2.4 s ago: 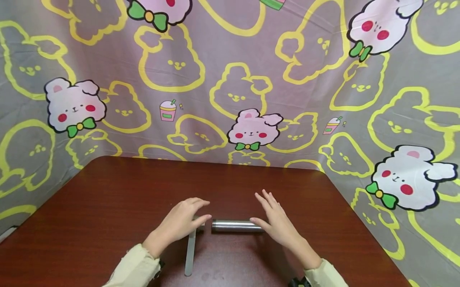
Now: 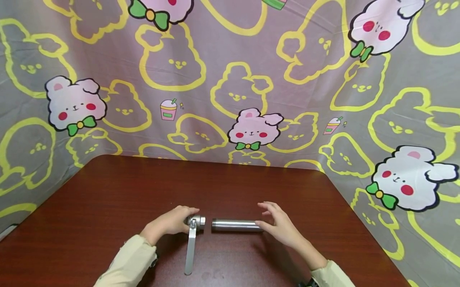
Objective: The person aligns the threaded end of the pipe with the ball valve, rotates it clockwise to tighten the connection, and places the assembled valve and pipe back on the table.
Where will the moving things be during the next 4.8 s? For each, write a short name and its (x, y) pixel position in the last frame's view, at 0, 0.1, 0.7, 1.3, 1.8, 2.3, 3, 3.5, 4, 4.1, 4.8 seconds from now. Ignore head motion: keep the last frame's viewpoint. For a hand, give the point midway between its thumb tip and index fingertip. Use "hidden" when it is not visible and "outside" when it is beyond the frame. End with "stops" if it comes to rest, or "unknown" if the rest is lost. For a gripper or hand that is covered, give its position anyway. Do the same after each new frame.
steel ball valve with lever handle: (194, 224) (194, 224) (195, 223) (197, 217) (200, 215) (201, 216) (203, 217) (204, 216) (202, 216) stops
left hand: (194, 221) (194, 222) (195, 219) (196, 212) (200, 212) stops
right hand: (257, 214) (257, 215) (256, 215) (255, 215) (256, 215) (257, 222) (258, 223) (255, 227) (253, 226) (253, 225) (255, 220)

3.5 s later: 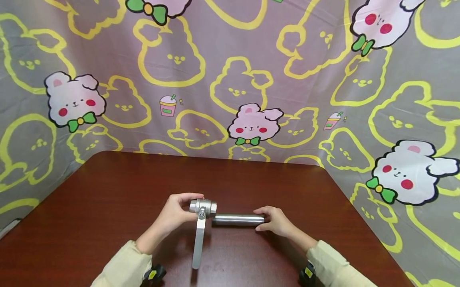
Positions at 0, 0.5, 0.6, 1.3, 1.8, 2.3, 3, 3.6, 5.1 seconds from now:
threaded steel pipe: (239, 220) (239, 219) (239, 219) (239, 214) (241, 208) stops
right hand: (255, 222) (253, 221) (253, 220) (255, 216) (259, 211) (262, 208) (259, 208) (261, 203) (260, 209)

